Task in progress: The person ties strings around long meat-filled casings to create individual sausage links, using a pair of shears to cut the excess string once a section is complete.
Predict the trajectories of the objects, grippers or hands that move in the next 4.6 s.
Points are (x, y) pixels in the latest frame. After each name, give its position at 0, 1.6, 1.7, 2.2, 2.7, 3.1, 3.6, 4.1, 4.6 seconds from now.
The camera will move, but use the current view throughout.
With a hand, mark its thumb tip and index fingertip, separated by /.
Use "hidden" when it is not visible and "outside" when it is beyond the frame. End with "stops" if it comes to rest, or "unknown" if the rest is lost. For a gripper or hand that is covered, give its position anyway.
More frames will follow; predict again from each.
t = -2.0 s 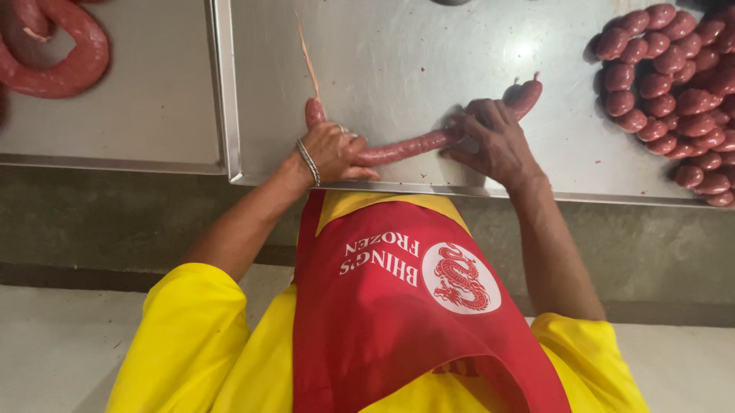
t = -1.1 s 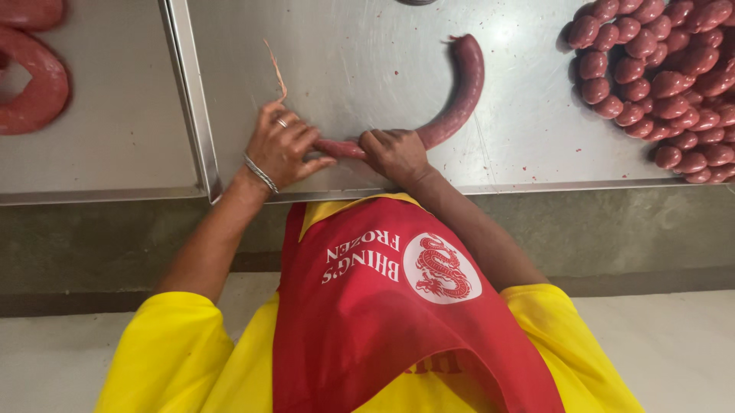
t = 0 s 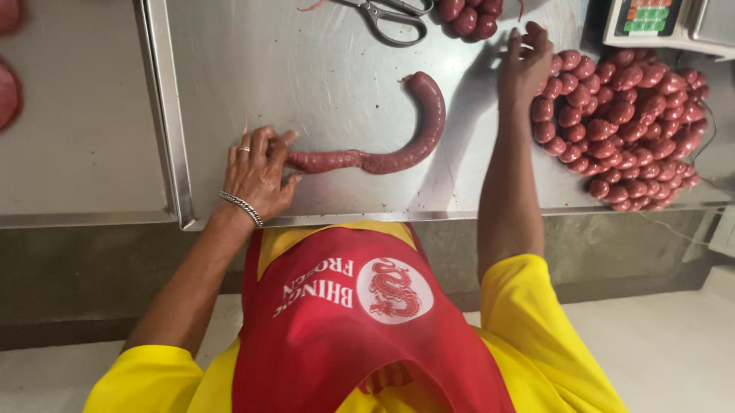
red sausage length: (377, 163) (361, 132) (361, 128) (355, 134) (359, 139) (360, 142) (357, 149) (353, 148) (348, 148)
left hand: (295, 177)/(291, 144) (349, 149)/(329, 123) (348, 150)/(328, 124) (355, 167)/(321, 141) (352, 159)/(328, 149) (348, 159)/(332, 150) (350, 163)/(332, 154) (336, 168)/(331, 157) (330, 162)/(330, 155)
right hand: (508, 31)/(520, 23) (646, 20)/(661, 7) (641, 27)/(655, 16) (536, 81)/(541, 78) (371, 148)/(371, 142) (370, 148)/(368, 144) (421, 120)/(423, 118) (404, 121)/(399, 117) (429, 109)/(434, 109)

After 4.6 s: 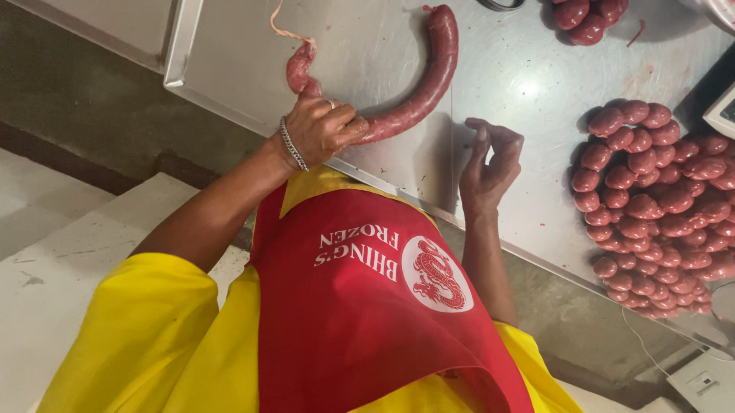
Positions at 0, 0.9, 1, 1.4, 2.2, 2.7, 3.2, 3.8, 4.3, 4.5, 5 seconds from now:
red sausage length: (379, 126) (347, 112) (353, 112) (376, 130) (293, 116) (354, 130) (370, 145) (353, 156) (367, 149) (357, 140) (366, 137)
thin white string: (643, 344) (643, 344) (643, 344) (578, 272) (453, 133) (425, 144) (397, 155) (391, 281) (413, 212) (411, 210) (405, 203)
left hand: (353, 131)/(356, 124) (351, 144)/(332, 93) (356, 138)/(341, 102) (379, 148)/(365, 127) (310, 133)/(284, 80) (399, 139)/(393, 138) (418, 136)/(402, 147) (408, 132)/(404, 147) (416, 154)/(416, 130) (413, 120)/(409, 123) (426, 112)/(401, 135)
right hand: (483, 130)/(487, 133) (713, 159)/(700, 160) outside/(734, 154) (688, 120)/(723, 111) (497, 166)/(492, 168) (538, 237)/(550, 223) (413, 217)/(429, 191) (412, 311)/(403, 311) (460, 252)/(464, 235) (467, 148)/(476, 109) (458, 226)/(467, 219)

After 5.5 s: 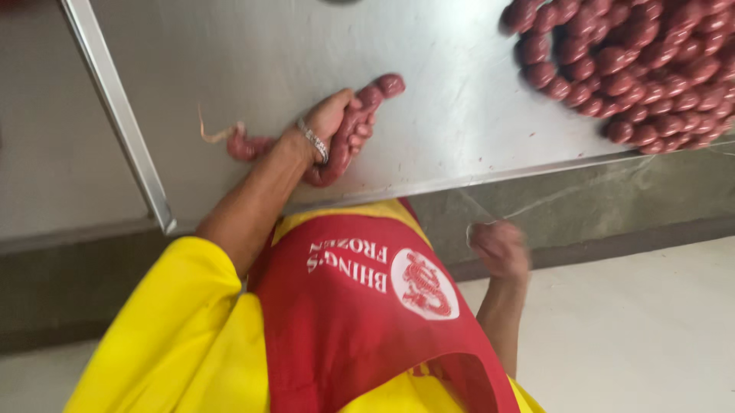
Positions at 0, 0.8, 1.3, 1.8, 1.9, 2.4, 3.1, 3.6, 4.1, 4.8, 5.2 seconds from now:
red sausage length: (341, 149) (353, 147) (349, 146) (359, 136) (358, 119) (362, 140) (369, 129) (370, 121) (383, 112) (365, 117) (371, 117)
thin white string: (505, 216) (508, 188) (497, 237) (506, 232) (507, 231) (516, 226) (528, 211) (538, 200) (513, 236) (488, 205) (502, 258)
left hand: (362, 99)/(371, 121) (383, 122)/(378, 145) (369, 109)/(375, 126) (376, 139)/(371, 145) (372, 130)/(371, 144) (376, 128)/(377, 144) (374, 143)/(367, 147) (374, 129)/(371, 152) (367, 120)/(376, 125) (368, 125)/(360, 157) (359, 124)/(357, 135)
right hand: (471, 230)/(460, 241) (448, 192)/(446, 179) (473, 255)/(467, 255) (422, 133)/(428, 96) (377, 163)/(370, 123) (476, 265)/(469, 260) (432, 109)/(434, 85) (543, 235)/(538, 223) (509, 239)/(501, 240) (529, 219)/(527, 217) (468, 262)/(463, 261)

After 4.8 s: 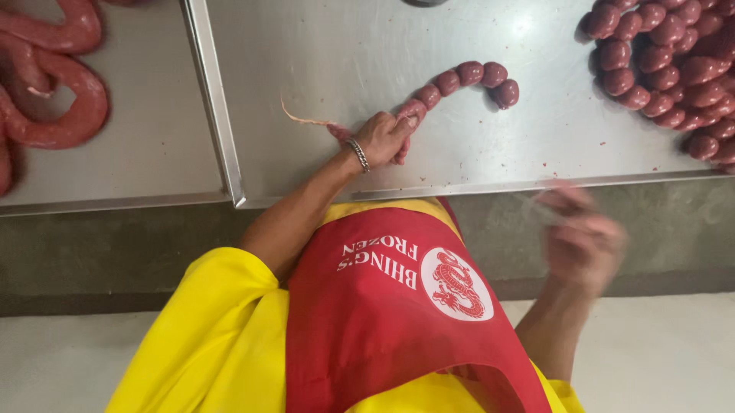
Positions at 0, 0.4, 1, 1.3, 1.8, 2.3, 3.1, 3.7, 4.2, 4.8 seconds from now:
red sausage length: (413, 110) (420, 110) (423, 115) (419, 111) (416, 103) (425, 109) (431, 95) (433, 103) (430, 105) (440, 88)
thin white string: (537, 206) (546, 265) (441, 136) (470, 180) (576, 233) (581, 230) (589, 225) (680, 187) (589, 192) (509, 265)
left hand: (416, 118)/(404, 151) (406, 117)/(403, 128) (413, 133)/(412, 147) (413, 125)/(413, 138) (410, 118)/(413, 128) (421, 128)/(416, 143) (423, 122)/(430, 119) (423, 130)/(430, 138) (426, 104)/(433, 132) (434, 95)/(430, 115)
right hand: (583, 225)/(581, 222) (509, 266)/(502, 264) (451, 116)/(447, 81) (543, 190)/(533, 182) (516, 247)/(512, 250) (477, 108)/(484, 67) (533, 265)/(525, 260) (601, 179)/(604, 160) (453, 172)/(428, 133) (538, 277)/(534, 276)

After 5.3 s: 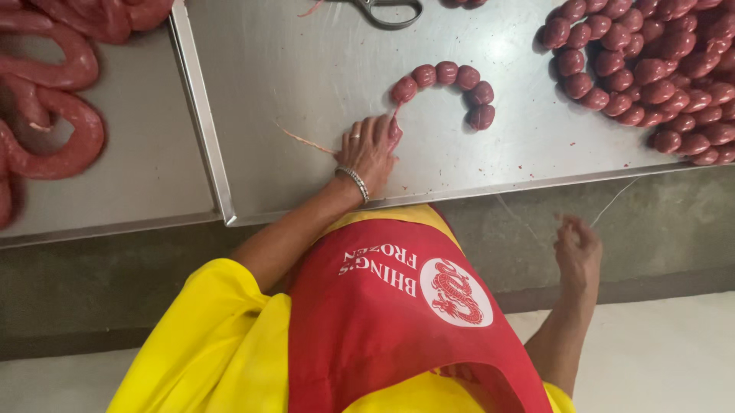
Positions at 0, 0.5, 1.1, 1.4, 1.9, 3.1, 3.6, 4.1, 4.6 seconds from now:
red sausage length: (404, 91) (417, 96) (463, 144) (456, 136) (402, 116) (371, 90) (372, 99) (399, 102) (409, 98)
thin white string: (597, 218) (453, 110) (535, 217) (471, 208) (433, 177) (541, 260) (416, 168) (542, 171) (618, 250)
left hand: (398, 149)/(387, 123) (399, 125)/(401, 136) (431, 157)/(418, 175) (425, 142)/(422, 155) (381, 141)/(377, 150) (342, 126)/(346, 136) (345, 151)/(360, 139) (369, 133)/(376, 143) (371, 138)/(372, 156)
right hand: (553, 224)/(557, 215) (480, 92)/(497, 37) (565, 231)/(552, 221) (480, 210)/(475, 202) (453, 201)/(452, 181) (525, 253)/(516, 257) (499, 170)/(517, 144) (406, 102)/(386, 74) (526, 252)/(516, 240)

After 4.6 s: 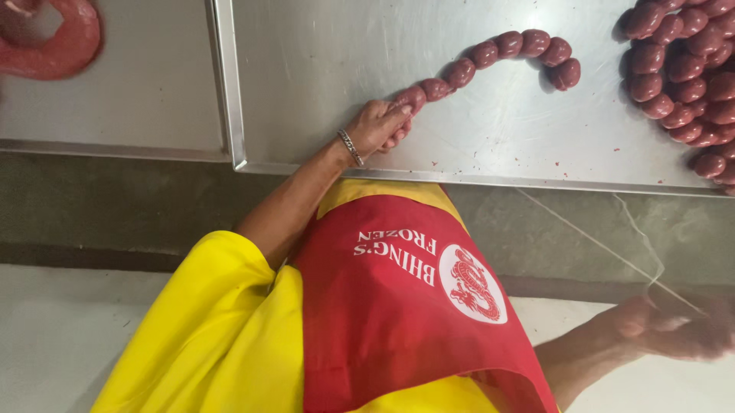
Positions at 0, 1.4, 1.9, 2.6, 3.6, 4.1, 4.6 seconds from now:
red sausage length: (461, 72) (463, 45) (463, 49) (474, 52) (496, 98) (467, 30) (456, 39)
thin white string: (649, 278) hidden hidden hidden (540, 207) (572, 272) (505, 141)
left hand: (408, 110)/(403, 129) (400, 97)/(393, 102) (389, 116)/(384, 127) (387, 127)/(385, 143) (430, 136)/(433, 142) (375, 88)/(377, 100) (370, 92)/(370, 104)
right hand: (550, 261)/(542, 248) (538, 49)/outside (542, 46)/outside (537, 48)/outside (487, 212)/(489, 182) (585, 290)/(582, 277) (533, 186)/(527, 180)

